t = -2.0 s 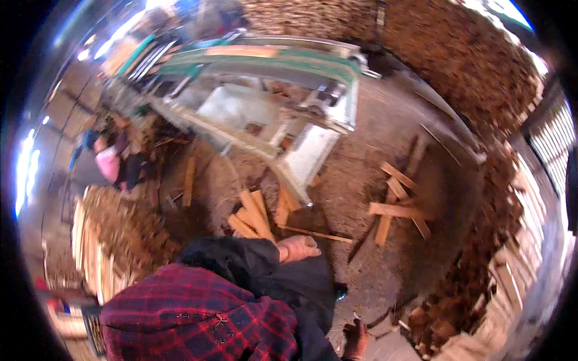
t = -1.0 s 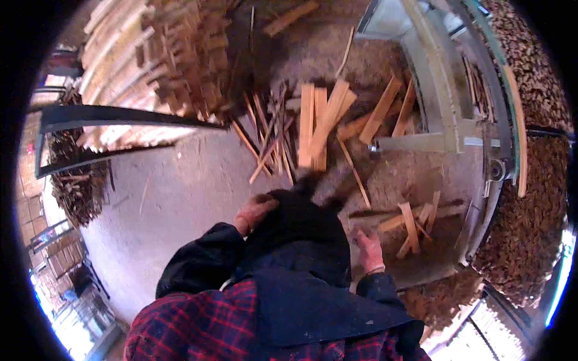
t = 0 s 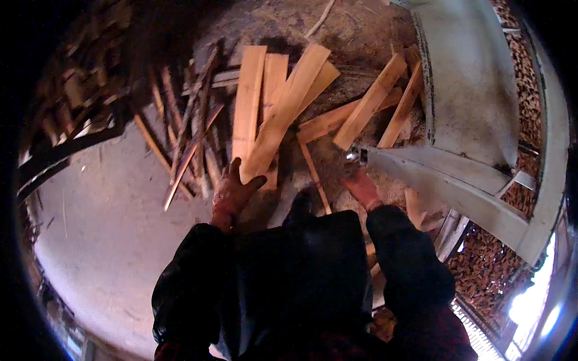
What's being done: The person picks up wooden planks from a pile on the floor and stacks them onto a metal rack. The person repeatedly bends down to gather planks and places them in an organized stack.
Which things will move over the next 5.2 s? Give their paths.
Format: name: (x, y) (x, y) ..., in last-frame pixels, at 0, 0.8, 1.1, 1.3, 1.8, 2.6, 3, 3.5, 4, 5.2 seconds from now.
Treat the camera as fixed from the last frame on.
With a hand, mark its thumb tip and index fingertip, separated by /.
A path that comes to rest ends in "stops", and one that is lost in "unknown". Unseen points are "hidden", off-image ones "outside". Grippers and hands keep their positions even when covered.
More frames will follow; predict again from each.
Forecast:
wide pale plank: (247, 108) (247, 108) (247, 108) (247, 108) (247, 108) (247, 108) (247, 108) (250, 90) (260, 93) (251, 122)
long pale plank: (285, 113) (277, 100) (276, 104) (280, 97) (278, 98) (276, 88) (278, 93) (276, 103) (285, 80) (280, 108)
orange wooden plank: (370, 101) (307, 109) (301, 122) (301, 122) hidden hidden hidden hidden hidden hidden
knotted wooden plank: (339, 118) (339, 118) (350, 112) (354, 116) (304, 115) (302, 106) (302, 106) (302, 106) hidden hidden
thick orange plank: (403, 106) (403, 106) (403, 106) (403, 106) (403, 106) (413, 96) (389, 97) (323, 108) (314, 86) (305, 104)
left hand: (262, 180)/(236, 162) (255, 137)/(233, 123) (241, 138)/(240, 133) (272, 151)/(246, 132) (267, 142)/(240, 126) (281, 135)/(249, 114) (285, 134)/(254, 112) (257, 115)/(256, 113) (281, 131)/(271, 103) (214, 96)/(203, 80)
right hand: (340, 177)/(349, 167) (318, 144)/(335, 134) (346, 110)/(356, 102) (349, 104)/(360, 109) (309, 137)/(318, 124) (389, 109)/(401, 118) (382, 92)/(379, 94) (320, 127)/(315, 121) (317, 104)/(310, 101) (283, 111)/(301, 95)

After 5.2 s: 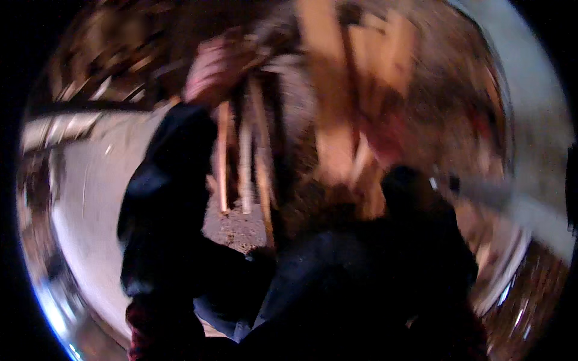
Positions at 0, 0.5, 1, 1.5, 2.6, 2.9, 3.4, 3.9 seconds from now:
long pale plank: (366, 81) (367, 145) stops
thick orange plank: (393, 86) (381, 108) stops
thin orange wood strip: (382, 173) (382, 173) (382, 173) (397, 216) (224, 122) (215, 105) (222, 101) hidden
left hand: (264, 69)/(251, 48) (243, 116)/(251, 101) (255, 105)/(260, 91) (270, 157)/(272, 135) (239, 151)/(264, 129) (220, 119)/(215, 107) (233, 124)/(230, 108) (252, 138)/(249, 114)
right hand: (357, 98)/(380, 80) (368, 226)/(389, 208) (353, 311)/(368, 302) (403, 245)/(418, 237) (383, 312)/(405, 282) (352, 340)/(356, 328) (331, 357)/(336, 351) (392, 319)/(400, 315)

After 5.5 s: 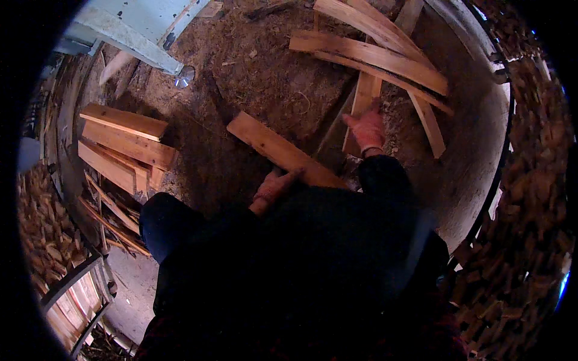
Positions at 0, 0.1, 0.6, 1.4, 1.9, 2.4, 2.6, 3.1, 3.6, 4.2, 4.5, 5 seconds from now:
brown knotted plank: (284, 153) (283, 146) (304, 149) (294, 167) (287, 182) (287, 182) (296, 183) (294, 148) (308, 110) (308, 110) (308, 110) hidden
flat wooden plank: (363, 108) (372, 103) (335, 139) (321, 129) stops
narrow wooden slat: (384, 77) (384, 77) (384, 77) (299, 139) (141, 178) hidden hidden hidden hidden hidden hidden hidden
broad wooden plank: hidden hidden hidden hidden hidden (407, 82) (404, 96) (343, 140) (331, 173) (319, 183) (310, 175) (313, 165)
pale knotted plank: (370, 25) (370, 25) (370, 25) (370, 25) (370, 25) (370, 25) (370, 25) (370, 25) (377, 61) (378, 127) (373, 137) (373, 137)
light wooden plank: (424, 117) (424, 117) (424, 117) (424, 117) (424, 117) (424, 117) (424, 117) (424, 117) (424, 117) (344, 69) (325, 76) (325, 76)
long thick wooden slat: (384, 23) (384, 23) (384, 23) (384, 23) (384, 23) (384, 23) (384, 23) (384, 23) (384, 23) (384, 23) (402, 36) (422, 72)
left hand: (302, 176)/(291, 168) (304, 178)/(293, 170) (315, 178)/(314, 163) (311, 158)/(310, 153) (121, 186)/(111, 181) (205, 181)/(199, 164) (285, 201)/(283, 200) (294, 181)/(290, 176) (305, 174)/(289, 179) (307, 181)/(292, 178) (310, 184)/(299, 181) (317, 179)/(301, 176)
right hand: (346, 117)/(371, 105) (356, 118)/(374, 107) (391, 165)/(407, 139) (359, 138)/(363, 121) (349, 115)/(351, 94) (386, 130)/(405, 109) (403, 113)/(418, 111) (397, 160)/(401, 130) (404, 89)/(415, 74) (397, 147)/(394, 127) (416, 72)/(430, 66) (407, 94)/(410, 100)

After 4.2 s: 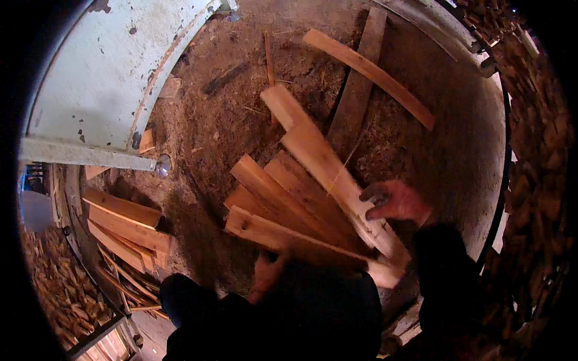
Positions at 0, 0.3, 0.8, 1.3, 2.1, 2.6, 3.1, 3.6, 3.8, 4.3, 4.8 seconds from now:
flat wooden plank: (289, 206) (289, 206) (289, 206) (289, 206) (289, 206) (270, 206) (296, 209) (298, 198) (290, 191) hidden hidden
flat wooden plank: (312, 194) (312, 194) (312, 194) (312, 194) (312, 194) (322, 204) (337, 213) (343, 212) (336, 214) hidden hidden
broad wooden plank: (303, 245) (294, 238) (293, 231) (301, 227) (294, 223) (295, 216) (313, 220) (315, 217) (305, 218) (323, 178) (425, 196)
light wooden plank: (303, 126) (291, 134) (291, 134) (291, 134) (291, 134) (314, 123) (350, 177) (354, 172) (344, 177) hidden hidden
long thick wooden slat: (372, 72) (360, 65) (386, 105) (505, 224) (392, 163) (351, 161) (367, 200) (369, 195) (357, 198) (427, 172) (497, 207)
left hand: (288, 248)/(277, 243) (292, 249)/(286, 243) (294, 247)/(285, 241) (291, 238)/(280, 230) (325, 273)/(325, 255) (327, 267)/(328, 252) (334, 276)/(338, 261) (331, 256)/(338, 251) (332, 258)/(338, 251) (341, 265)/(352, 230) (363, 273)/(379, 205)
right hand: (370, 201)/(368, 176) (388, 98)/(403, 85) (381, 129)/(387, 132) (477, 246)/(474, 222) (400, 192)/(404, 173) (370, 204)/(372, 199) (376, 250)/(371, 234) (387, 219)/(379, 213) (375, 233)/(369, 225) (403, 228)/(404, 198) (390, 234)/(395, 194)

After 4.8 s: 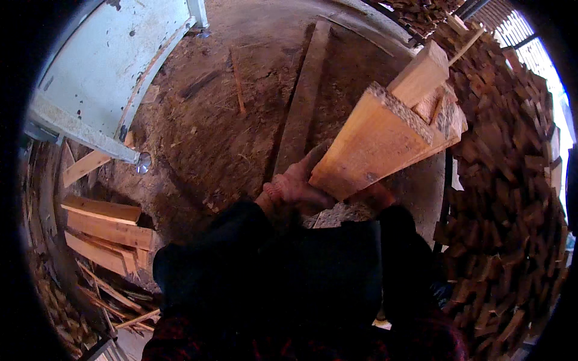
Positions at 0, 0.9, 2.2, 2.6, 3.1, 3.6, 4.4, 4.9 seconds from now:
broad wooden plank: (366, 144) (458, 16) hidden hidden hidden hidden hidden hidden
long thick wooden slat: (394, 102) (517, 100) (563, 207) hidden hidden hidden hidden hidden
thin pale stick: (357, 32) (357, 32) (357, 32) (357, 32) (357, 32) (357, 32) (357, 32) (340, 41)
right hand: (347, 188)/(344, 157) (489, 185)/(385, 110) (567, 206)/(560, 206) unknown

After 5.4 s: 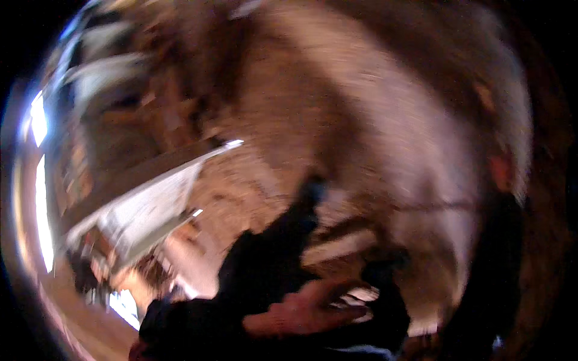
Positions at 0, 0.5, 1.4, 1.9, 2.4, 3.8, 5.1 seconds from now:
thin pale stick: hidden hidden (402, 231) outside hidden hidden hidden
narrow brown wood strip: (492, 126) (454, 162) (374, 239) hidden hidden hidden hidden
reddish wooden plank: hidden (175, 100) (175, 100) (175, 100) (175, 100) (172, 93) (192, 76)
left hand: (365, 311)/(367, 286) (387, 296)/(378, 274) (363, 295)/(355, 235) (117, 26)/(165, 25) unknown
right hand: (480, 149)/(485, 150) (459, 175)/(466, 173) (362, 251)/(375, 231) (104, 108)/(161, 30) outside outside outside

